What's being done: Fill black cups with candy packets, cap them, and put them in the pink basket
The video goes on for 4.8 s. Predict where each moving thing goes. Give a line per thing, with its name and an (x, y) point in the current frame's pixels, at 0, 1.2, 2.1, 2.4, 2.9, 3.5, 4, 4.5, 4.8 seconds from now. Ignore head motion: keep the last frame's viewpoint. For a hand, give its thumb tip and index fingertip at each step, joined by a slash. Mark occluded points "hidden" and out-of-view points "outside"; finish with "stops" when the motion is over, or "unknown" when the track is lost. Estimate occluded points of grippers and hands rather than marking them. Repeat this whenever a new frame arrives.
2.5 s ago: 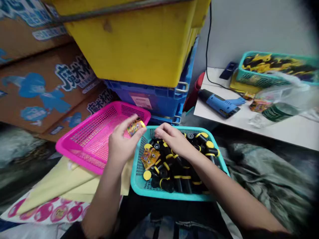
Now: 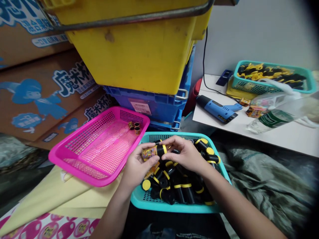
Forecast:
black cup with yellow cap: (159, 150) hidden (132, 132) (132, 132) (132, 132) (132, 132) (132, 132) (132, 132) hidden
orange printed packet: hidden hidden (149, 146) (147, 149) (149, 149) (152, 153) (149, 153) (155, 160) (131, 132)
black cup with yellow cap: hidden hidden hidden hidden hidden (163, 148) (156, 152) (158, 160) (133, 132)
left hand: (158, 156)/(154, 146) (140, 137)/(137, 127) (148, 149)/(143, 139) (146, 148)/(143, 142) (151, 149)/(149, 145) (151, 150)/(151, 145) (159, 156)/(157, 145) (165, 167)/(163, 155) (138, 138)/(129, 124)
right hand: (162, 159)/(162, 146) (145, 161)/(151, 158) (150, 149)/(152, 153) (166, 134)/(169, 141) (169, 153)/(171, 149) (167, 146)/(164, 143) (161, 149)/(155, 144) (165, 155)/(156, 152) (159, 147)/(158, 151)

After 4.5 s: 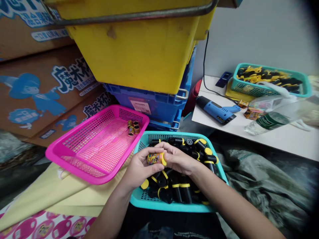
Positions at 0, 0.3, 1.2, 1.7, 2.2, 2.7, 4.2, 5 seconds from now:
orange printed packet: (154, 159) (131, 131) (128, 143) (128, 143) (128, 143) (128, 143) hidden hidden
black cup with yellow cap: (158, 159) (132, 131) (128, 142) stops
orange printed packet: hidden hidden (155, 140) (155, 144) (150, 145) (151, 150) hidden (121, 137)
black cup with yellow cap: hidden hidden hidden hidden hidden (162, 146) hidden (121, 137)
left hand: (164, 167)/(162, 154) (138, 137)/(129, 123) (150, 146)/(145, 139) (154, 147)/(149, 136) (146, 144)/(147, 141) (146, 148)/(148, 142) (127, 133)/(116, 119) (150, 150)/(145, 140)
right hand: (164, 154)/(155, 151) (158, 146)/(157, 150) (151, 144)/(150, 145) (154, 142)/(155, 151) (164, 153)/(161, 145) (163, 147)/(164, 142) (144, 168)/(150, 160) (161, 140)/(154, 141)

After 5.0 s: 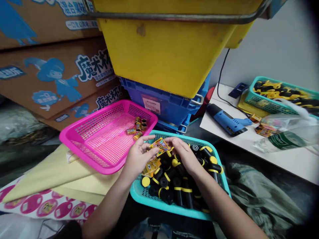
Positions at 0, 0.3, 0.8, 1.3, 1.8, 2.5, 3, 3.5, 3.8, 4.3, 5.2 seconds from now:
orange printed packet: (160, 146) (161, 149) (155, 141) (159, 150) (158, 154) (160, 148) (157, 146) (159, 146) (156, 149) (159, 155) hidden
black cup with yellow cap: hidden hidden hidden (180, 141) (170, 152) (170, 147) (171, 147) (168, 146) (163, 148) (163, 155) hidden
left hand: (160, 149)/(155, 138) (164, 154)/(158, 133) (153, 142)/(153, 142) (157, 151)/(157, 146) (157, 151)/(159, 147) (158, 148)/(161, 143) (154, 144)/(156, 138) (158, 147)/(160, 140) (162, 154)/(160, 143) (167, 158)/(166, 147) (146, 137)/(145, 124)
right hand: (172, 141)/(163, 140) (161, 152)/(165, 154) (174, 182)/(167, 174) (182, 145)/(181, 135) (174, 153)/(172, 147) (173, 146)/(172, 143) (176, 144)/(173, 142) (170, 145)/(169, 143) (167, 154)/(166, 144) (171, 151)/(161, 145) (156, 171)/(160, 166)

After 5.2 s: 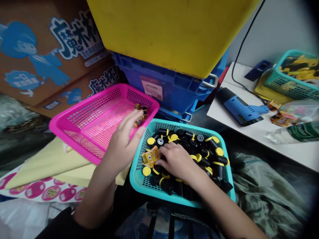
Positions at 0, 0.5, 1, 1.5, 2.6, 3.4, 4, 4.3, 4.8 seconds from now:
orange printed packet: hidden (155, 155) (154, 151) (170, 143) (164, 141) (163, 139) (163, 134) (163, 135) (168, 136)
black cup with yellow cap: hidden hidden hidden hidden hidden (185, 134) (176, 132) (177, 134) (171, 137)
left hand: (144, 129)/(143, 112) (149, 156)/(155, 150) (148, 155)/(153, 154) (158, 149)/(167, 149) (164, 139)/(161, 132) (159, 136)/(159, 135) (159, 133)/(160, 130) (158, 131)/(158, 129) (169, 142)/(170, 131)
right hand: (156, 163)/(160, 157) (164, 155)/(164, 152) (172, 144)/(171, 144) (180, 130)/(168, 135) (176, 135)/(178, 133) (191, 133)/(184, 124) (182, 135)/(177, 129) (184, 135)/(178, 134) (177, 143)/(174, 132)

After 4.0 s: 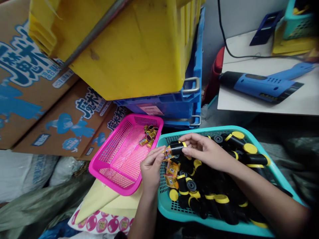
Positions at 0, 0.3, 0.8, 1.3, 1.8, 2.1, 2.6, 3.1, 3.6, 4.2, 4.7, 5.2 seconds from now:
orange printed packet: (167, 153) (166, 154) (169, 156) (175, 168) (140, 147) hidden hidden hidden hidden hidden hidden hidden
black cup with yellow cap: (177, 148) (178, 151) (173, 155) (178, 166) (140, 147) hidden hidden hidden hidden hidden hidden hidden
orange printed packet: hidden hidden hidden hidden hidden hidden hidden (175, 161) (171, 157) (173, 159) (176, 161) (166, 161)
black cup with yellow cap: hidden hidden hidden hidden hidden hidden hidden hidden hidden (186, 145) (184, 156) (178, 158)
left hand: (162, 153)/(163, 149) (160, 153)/(162, 149) (173, 160)/(170, 149) (184, 173)/(179, 161) (141, 149)/(140, 141) (155, 156)/(155, 144) (156, 158)/(160, 158) (178, 166)/(167, 149) (168, 156)/(166, 155) (168, 160)/(169, 157) (173, 160)/(174, 154) (174, 163)/(170, 152)
right hand: (183, 150)/(180, 143) (183, 151)/(181, 149) (179, 161)/(175, 149) (184, 170)/(174, 156) (174, 162)/(175, 160) (171, 173)/(172, 164) (176, 157)/(175, 159) (176, 160)/(180, 164) (195, 149)/(193, 146) (189, 154)/(184, 144) (189, 163)/(181, 153) (182, 166)/(177, 155)

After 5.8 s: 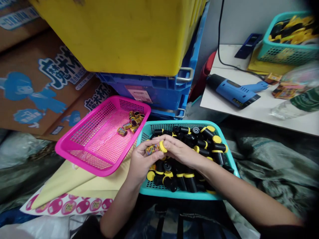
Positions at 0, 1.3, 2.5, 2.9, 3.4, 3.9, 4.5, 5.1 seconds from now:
orange printed packet: hidden hidden (159, 150) (159, 140) (155, 141) (153, 144) (151, 146) (151, 151)
black cup with yellow cap: hidden hidden hidden hidden hidden (165, 141) (158, 145) (158, 150)
left hand: (162, 153)/(157, 143) (152, 152)/(152, 153) (152, 153)/(157, 151) (158, 139)/(152, 130) (153, 140)/(151, 137) (150, 143)/(151, 139) (159, 149)/(156, 139) (161, 155)/(156, 143)
right hand: (161, 143)/(153, 144) (164, 156)/(162, 149) (160, 145)/(158, 146) (159, 137)/(164, 144) (165, 158)/(166, 150) (169, 148)/(164, 137) (161, 151)/(161, 140) (163, 149)/(158, 144)

